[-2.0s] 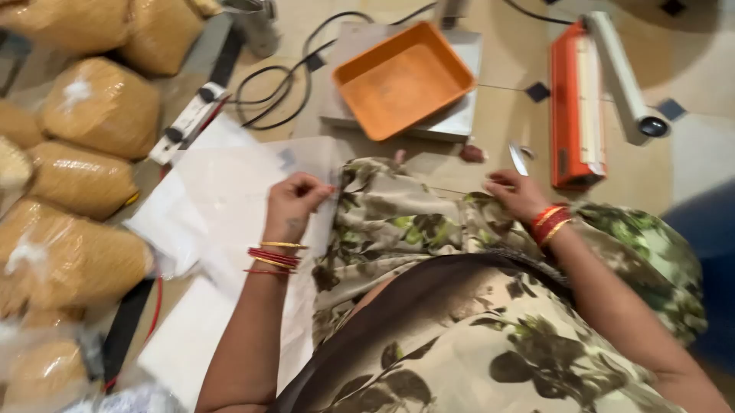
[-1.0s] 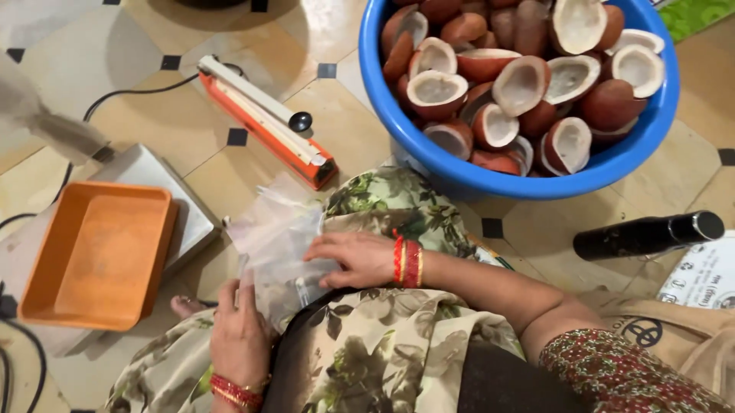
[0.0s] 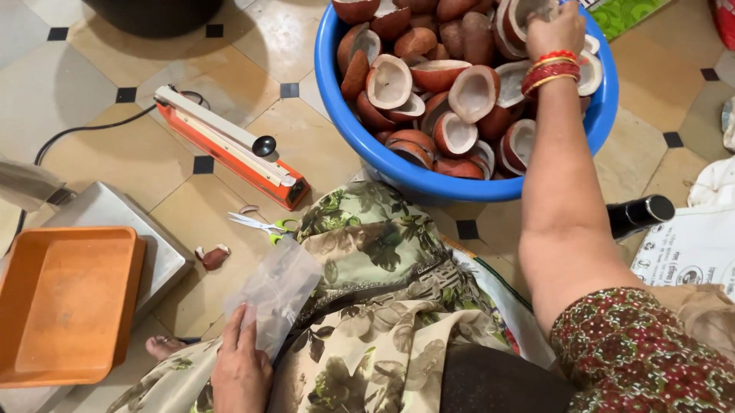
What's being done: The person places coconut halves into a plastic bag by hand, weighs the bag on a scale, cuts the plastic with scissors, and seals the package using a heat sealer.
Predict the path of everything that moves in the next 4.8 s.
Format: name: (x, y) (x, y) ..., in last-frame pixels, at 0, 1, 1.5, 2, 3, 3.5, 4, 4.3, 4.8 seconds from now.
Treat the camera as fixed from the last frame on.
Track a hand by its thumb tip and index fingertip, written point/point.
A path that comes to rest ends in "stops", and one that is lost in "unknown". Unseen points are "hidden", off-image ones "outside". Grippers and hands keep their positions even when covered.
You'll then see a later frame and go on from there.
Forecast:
clear plastic bag: (273, 293) (238, 307) (241, 291) (261, 307) (244, 323) (248, 314) (244, 326) (241, 335) (249, 315)
dried coconut half: (528, 18) (306, 298) (252, 275) hidden hidden hidden hidden hidden hidden
dried coconut half: (509, 28) (262, 326) hidden hidden hidden hidden hidden hidden hidden
dried coconut half: (388, 80) (388, 80) (388, 80) (375, 77) (295, 305) (244, 314) (211, 345) (211, 353) hidden
dried coconut half: (404, 108) (404, 108) (404, 108) (404, 108) (404, 108) (404, 108) (392, 99) (329, 304) (238, 331)
left hand: (254, 355)/(251, 314) (269, 327)/(259, 281) (281, 326)/(272, 270) (273, 332)/(247, 276) (275, 339)/(250, 285) (281, 351)/(264, 292) (287, 343)/(271, 291) (294, 344)/(277, 288) (284, 353)/(276, 297)
right hand: (539, 11)/(561, 3) (313, 306)/(269, 291) (264, 295)/(258, 288) (362, 97)/(372, 57) (339, 310)/(306, 322) (299, 318)/(286, 319) (406, 110)/(401, 102) (352, 296)/(332, 278) (279, 332)/(278, 322)

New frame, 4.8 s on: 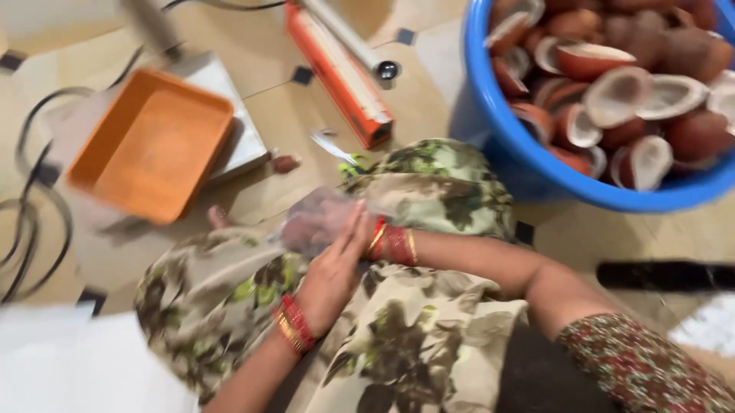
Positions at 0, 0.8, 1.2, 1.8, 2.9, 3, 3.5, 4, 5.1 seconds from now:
clear plastic bag: (322, 221) (334, 224) (333, 225) (336, 224) (325, 218) (321, 219) (261, 159) (201, 131) (197, 137)
dried coconut half: (617, 96) (617, 96) (607, 98) (594, 85) (304, 230) (305, 228) hidden hidden hidden
dried coconut half: (532, 122) (534, 123) (614, 116) (598, 98) hidden hidden (245, 160) (219, 147) (217, 148)
left hand: (347, 266)/(365, 211) (340, 265)/(355, 205) (341, 262)/(354, 202) (341, 264)/(348, 202) (346, 259)/(347, 200) (348, 258)/(348, 203) (216, 134)/(198, 84) (272, 185)/(265, 140) (230, 195)/(193, 207)
right hand: (337, 250)/(335, 242) (535, 126)/(537, 108) (606, 107)/(635, 104) (588, 92)/(599, 69) (341, 230)/(346, 223) (338, 231)/(331, 216) (406, 146)/(415, 112) (385, 172)/(385, 141) (264, 147)/(256, 138)

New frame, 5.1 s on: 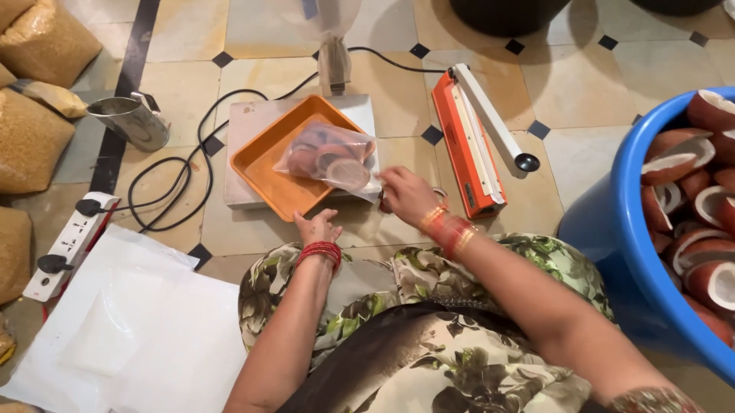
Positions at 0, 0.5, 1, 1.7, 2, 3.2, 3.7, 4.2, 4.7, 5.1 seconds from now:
dried coconut half: (347, 174) (417, 231) (397, 261) (398, 258) (397, 259) (391, 255) (393, 257) stops
left hand: (335, 214)/(298, 211) (328, 209)/(290, 210) (391, 259)/(385, 249) (392, 271)/(386, 268) (392, 271)/(386, 271) (394, 270)/(389, 265) (394, 273)/(390, 268) stops
right hand: (384, 186)/(380, 177) (428, 231)/(439, 224) (406, 257)/(413, 252) (397, 229)/(389, 216) (402, 211)/(397, 202) (447, 187)/(442, 181) (420, 210)/(419, 202) (370, 200)/(370, 190) (411, 224)/(408, 220) (397, 263)/(397, 251)

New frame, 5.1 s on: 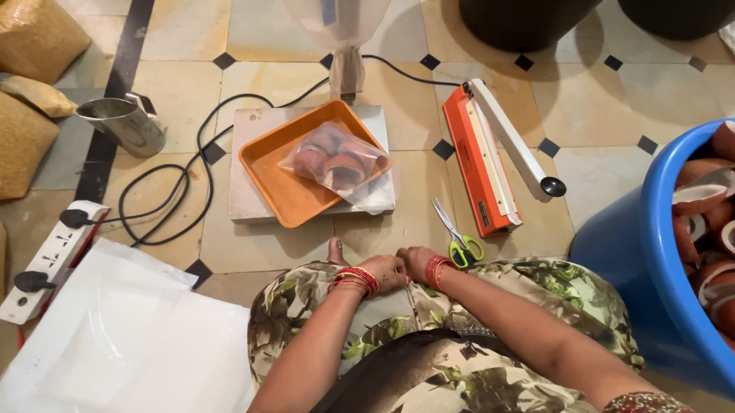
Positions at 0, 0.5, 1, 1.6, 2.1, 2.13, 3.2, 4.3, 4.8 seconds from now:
dried coconut half: (402, 268) (401, 237) (400, 237) (397, 240) (391, 242) (391, 242) (383, 240) (396, 261) (399, 264)
broken coconut piece: hidden hidden hidden hidden hidden hidden (400, 248) (380, 184) (381, 183)
left hand: (407, 281)/(399, 278) (397, 239)/(392, 220) (405, 245)/(395, 219) (410, 254)/(398, 221) (404, 250)/(387, 225) (404, 250)/(387, 225) (405, 248)/(381, 229) (417, 254)/(405, 252) (422, 258)/(410, 251)
right hand: (402, 268)/(400, 255) (404, 236)/(397, 223) (398, 267)/(392, 222) (396, 273)/(394, 225) (397, 271)/(391, 231) (396, 270)/(391, 231) (389, 265)/(394, 231) (389, 195)/(385, 187) (391, 178)/(385, 182)

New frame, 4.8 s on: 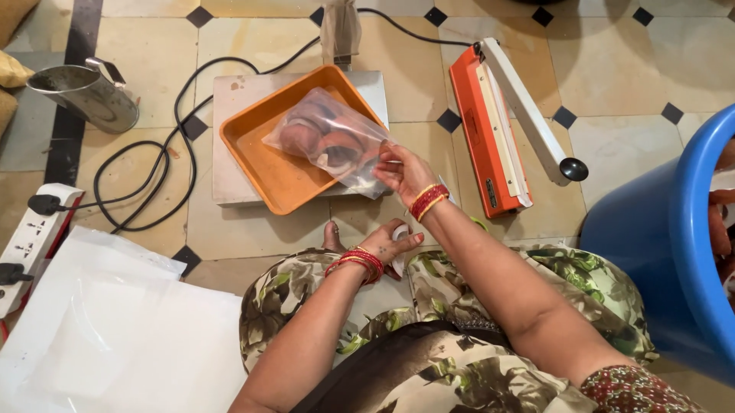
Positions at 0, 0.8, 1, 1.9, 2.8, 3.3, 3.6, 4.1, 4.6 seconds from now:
green-handled scissors: (463, 215) (463, 215) (463, 215) (463, 215) (463, 215) (463, 215) (463, 215) (454, 200) hidden
dried coconut half: (399, 243) (398, 248) (398, 247) (410, 261) (414, 262) (415, 260) (414, 256) (398, 228) hidden
broken coconut piece: (379, 155) hidden hidden (405, 185) (351, 159) hidden hidden hidden hidden
left hand: (424, 238)/(410, 228) (422, 244)/(410, 226) (423, 244)/(411, 225) (431, 277)/(426, 266) (430, 280)/(431, 254) (430, 277)/(430, 251) (431, 275)/(432, 253) (405, 238)/(404, 229) (398, 230)/(405, 220)
right hand: (391, 149)/(384, 153) (385, 160)/(378, 181) (385, 162)/(380, 180) (398, 195)/(405, 173) (348, 159)/(341, 148) (319, 163)/(320, 157) (402, 188)/(408, 185) (438, 212)/(441, 200) (441, 243)/(439, 240)

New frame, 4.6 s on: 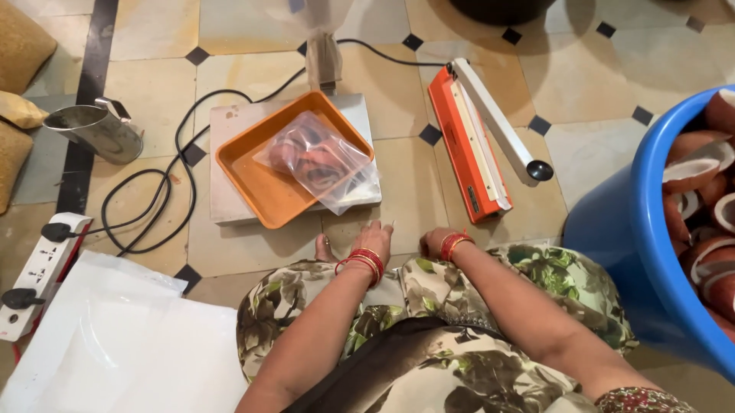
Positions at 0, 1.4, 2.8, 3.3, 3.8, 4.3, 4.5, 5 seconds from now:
clear plastic bag: (318, 161) (416, 212) (438, 205) (443, 192) (437, 194) (437, 187) stops
orange heat sealer: (474, 140) (474, 140) (474, 140) (474, 140) (460, 151) stops
left hand: (383, 243)/(391, 234) (391, 195)/(378, 199) (423, 213)/(412, 217) (430, 196)/(412, 179) (433, 199)/(409, 176) (431, 192)/(411, 177) (428, 190)/(412, 180) (430, 194)/(425, 182)
right hand: (428, 255)/(426, 252) (463, 205)/(465, 208) (474, 181)/(484, 180) (488, 180)/(487, 182) (507, 175)/(510, 167) (513, 169)/(515, 172) stops

